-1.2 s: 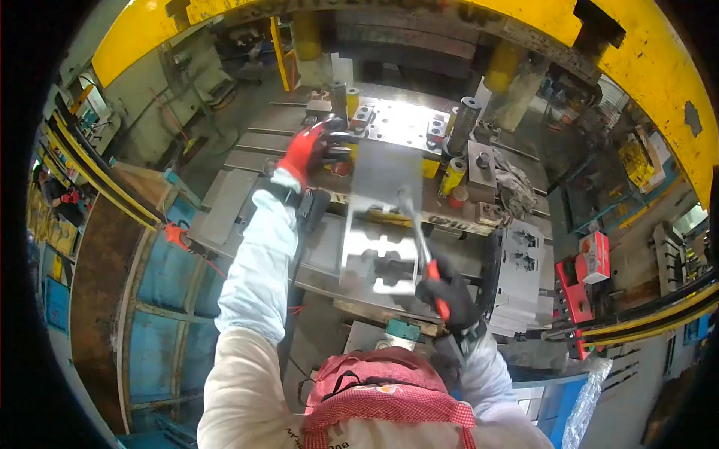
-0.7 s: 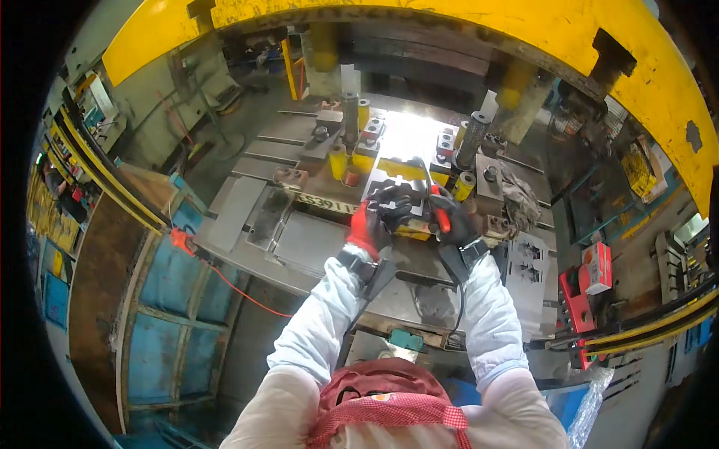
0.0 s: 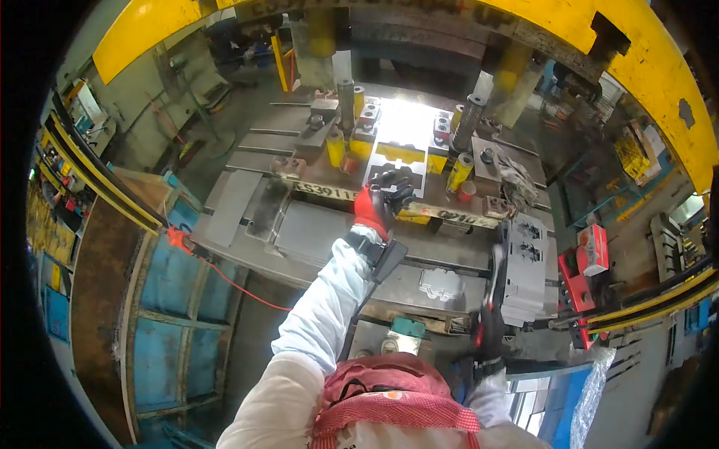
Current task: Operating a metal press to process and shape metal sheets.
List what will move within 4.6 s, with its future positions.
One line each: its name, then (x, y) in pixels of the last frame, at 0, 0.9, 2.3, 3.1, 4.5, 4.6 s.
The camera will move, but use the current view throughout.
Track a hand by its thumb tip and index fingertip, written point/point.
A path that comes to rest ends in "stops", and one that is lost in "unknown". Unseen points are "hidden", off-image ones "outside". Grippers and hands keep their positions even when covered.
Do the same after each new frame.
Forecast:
red-handled metal pickup tool: (489, 301) (481, 333) (480, 333) (442, 165) (412, 254) (414, 256)
metal sheet with punched cutouts: (400, 147) (406, 142) (404, 142) (393, 151) (525, 267) (525, 267)
left hand: (375, 173)/(393, 172) (381, 171)/(396, 169) (379, 169)/(395, 169) (375, 199)/(370, 192) (328, 297)/(329, 283) (342, 292)/(347, 277)
right hand: (487, 309)/(485, 298) (477, 334)/(474, 335) (476, 336)/(476, 332) (437, 167)/(432, 157) (419, 271)/(409, 259) (419, 274)/(413, 256)

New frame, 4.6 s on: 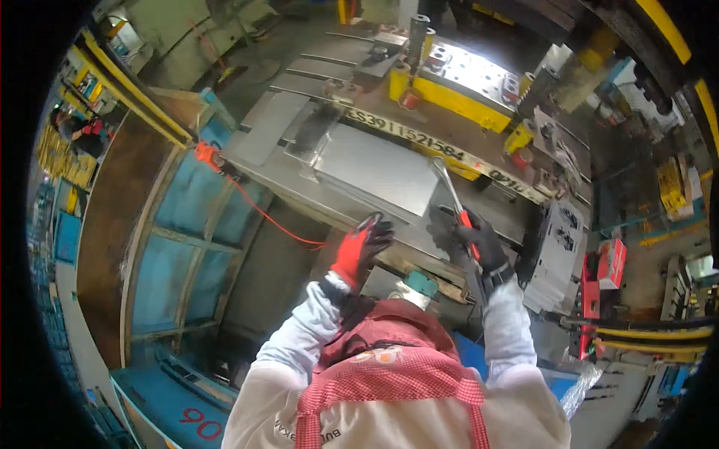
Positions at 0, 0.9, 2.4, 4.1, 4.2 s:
red-handled metal pickup tool: (458, 209) (506, 193) (493, 306) (498, 305) (506, 303)
plain rectangular metal sheet: (376, 168) (483, 91) (469, 92) stops
left hand: (374, 231)/(382, 216) (445, 128)/(449, 105) (440, 116)/(457, 124) stops
right hand: (460, 228)/(456, 208) (512, 219)/(502, 205) (490, 313)/(488, 307) (487, 317)/(498, 304) (490, 317)/(506, 302)

